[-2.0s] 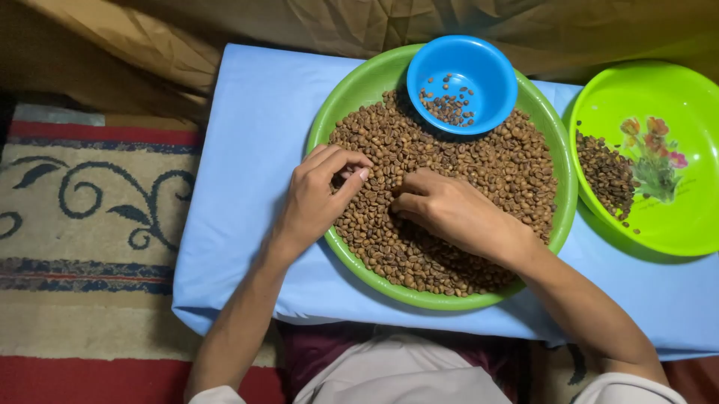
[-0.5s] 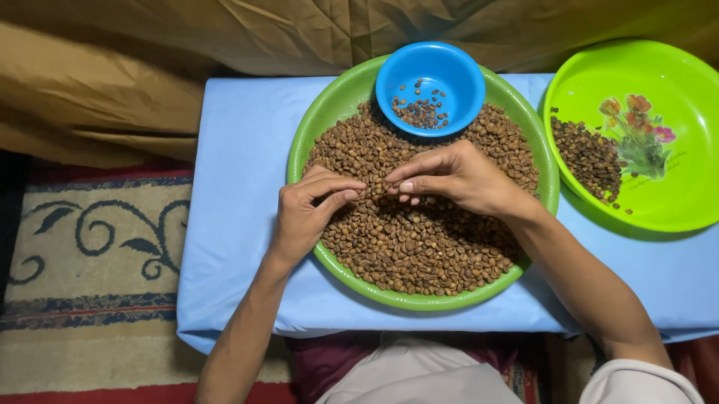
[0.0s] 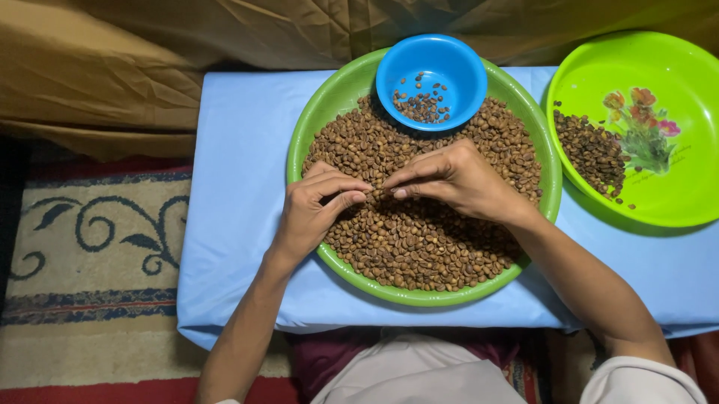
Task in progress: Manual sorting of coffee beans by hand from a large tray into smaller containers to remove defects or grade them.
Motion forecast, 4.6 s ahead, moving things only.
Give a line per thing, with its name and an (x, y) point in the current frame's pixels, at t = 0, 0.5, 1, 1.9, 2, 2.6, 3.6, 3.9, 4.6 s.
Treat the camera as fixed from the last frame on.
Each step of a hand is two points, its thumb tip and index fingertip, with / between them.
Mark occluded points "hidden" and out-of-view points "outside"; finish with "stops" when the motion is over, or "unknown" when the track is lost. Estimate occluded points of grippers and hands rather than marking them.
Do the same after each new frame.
coffee bean: (388, 192) (394, 167) (443, 107) hidden hidden hidden hidden hidden hidden
left hand: (364, 192)/(367, 190) (361, 191)/(368, 190) (364, 177)/(366, 169) (414, 189)/(420, 164) (412, 180)/(416, 168) (383, 163)/(402, 149) (363, 178)/(399, 144) (367, 165)/(398, 153) (389, 168)/(384, 138)
right hand: (400, 193)/(388, 187) (402, 163)/(397, 165) (447, 132)/(454, 136) (441, 171)/(432, 168) (446, 165)/(437, 160) (431, 176)/(421, 163) (427, 178)/(420, 170) (456, 148)/(449, 142) (408, 166)/(409, 141)

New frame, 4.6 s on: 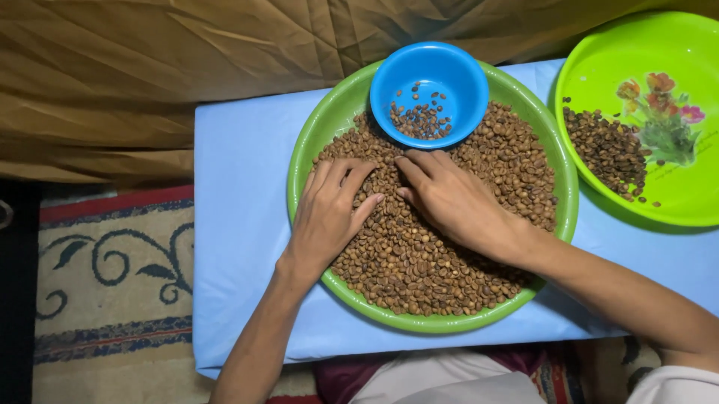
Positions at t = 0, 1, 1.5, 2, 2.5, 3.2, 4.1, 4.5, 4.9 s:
left hand: (381, 194)/(373, 163) (382, 204)/(385, 185) (358, 186)/(370, 173) (341, 183)/(369, 164) (341, 186)/(367, 166) (351, 191)/(372, 172) (388, 208)/(392, 198) (404, 220)/(414, 215) (374, 201)/(392, 194)
right hand: (402, 189)/(401, 161) (399, 215)/(398, 182) (425, 182)/(409, 164) (443, 182)/(401, 150) (435, 180)/(399, 153) (420, 195)/(407, 179) (452, 198)/(442, 193) (445, 208)/(441, 206) (439, 201)/(432, 198)

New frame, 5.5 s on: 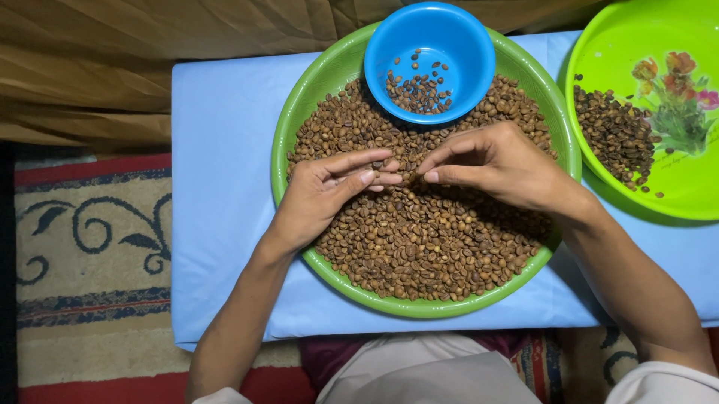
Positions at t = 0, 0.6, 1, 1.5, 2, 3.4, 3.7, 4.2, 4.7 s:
coffee bean: (420, 177) (424, 164) (433, 107) hidden hidden hidden hidden hidden hidden
left hand: (371, 176)/(388, 151) (375, 178)/(395, 161) (387, 192)/(391, 172) (389, 183)/(389, 151) (361, 167)/(381, 160) (356, 175)/(372, 156) (361, 207)/(361, 195) (364, 279)/(366, 242) (371, 207)/(385, 199)
right hand: (434, 179)/(425, 175) (438, 163)/(428, 159) (444, 119)/(434, 98) (405, 184)/(407, 153) (403, 187)/(395, 163) (443, 195)/(410, 200) (441, 246)/(424, 220) (412, 248)/(394, 245) (420, 186)/(404, 186)

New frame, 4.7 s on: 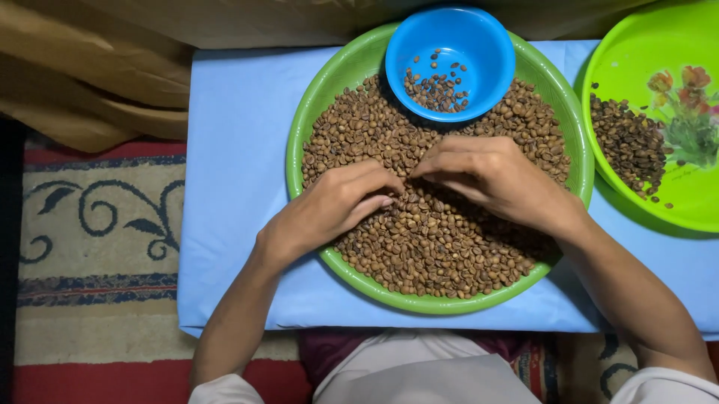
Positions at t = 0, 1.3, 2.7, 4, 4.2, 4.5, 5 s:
left hand: (387, 195)/(400, 188) (383, 173)/(389, 160) (378, 194)/(391, 183) (369, 171)/(396, 150) (373, 172)/(399, 159) (394, 191)/(399, 175) (377, 173)/(392, 161)
right hand: (436, 177)/(420, 176) (446, 157)/(412, 129) (432, 171)/(412, 160) (435, 169)/(416, 154) (446, 161)/(430, 152) (430, 169)/(412, 165) (446, 181)/(426, 148)

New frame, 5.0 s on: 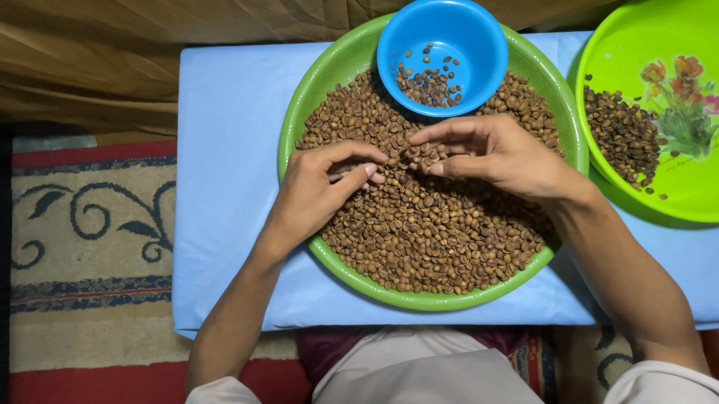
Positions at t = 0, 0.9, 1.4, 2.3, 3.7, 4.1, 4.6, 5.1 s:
left hand: (371, 172)/(386, 160) (368, 168)/(387, 146) (365, 164)/(385, 154) (378, 172)/(394, 163) (366, 156)/(383, 149) (398, 205)/(399, 191) (372, 168)/(384, 154) (372, 167)/(383, 150)
right hand: (440, 179)/(419, 146) (435, 160)/(412, 138) (446, 179)/(420, 163) (451, 160)/(417, 141) (439, 175)/(425, 166) (434, 191)/(418, 178) (442, 163)/(407, 145) (450, 165)/(402, 138)

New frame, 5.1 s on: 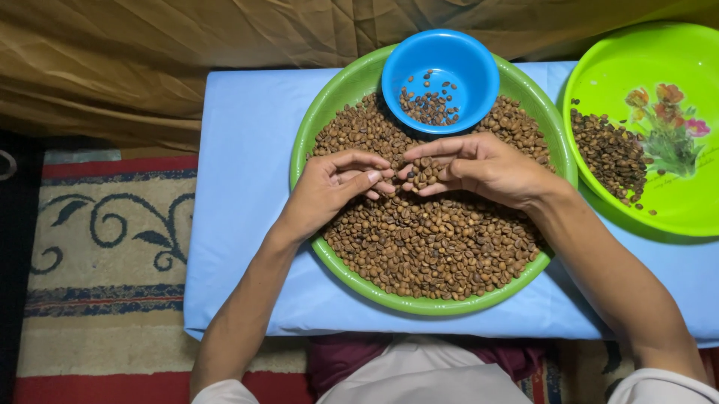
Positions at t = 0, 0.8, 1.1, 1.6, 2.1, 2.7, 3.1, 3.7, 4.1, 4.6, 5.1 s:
coffee bean: hidden hidden hidden hidden (383, 193) (391, 196) (408, 123) hidden hidden hidden hidden
left hand: (377, 177)/(387, 162) (383, 185)/(391, 172) (399, 200)/(403, 190) (377, 180)/(392, 170) (390, 200)/(393, 184) (391, 201)/(387, 191) (400, 125)/(405, 119) (400, 249)/(407, 236) (379, 223)/(395, 197) (380, 233)/(402, 221) (375, 224)/(392, 206)
right hand: (449, 176)/(404, 152) (429, 183)/(413, 175) (443, 182)/(433, 179) (429, 189)/(424, 183) (423, 191)/(416, 188) (429, 192)/(420, 189) (460, 173)/(456, 167) (448, 203)/(434, 188) (418, 198)/(407, 179) (452, 195)/(437, 182) (448, 204)/(443, 189)

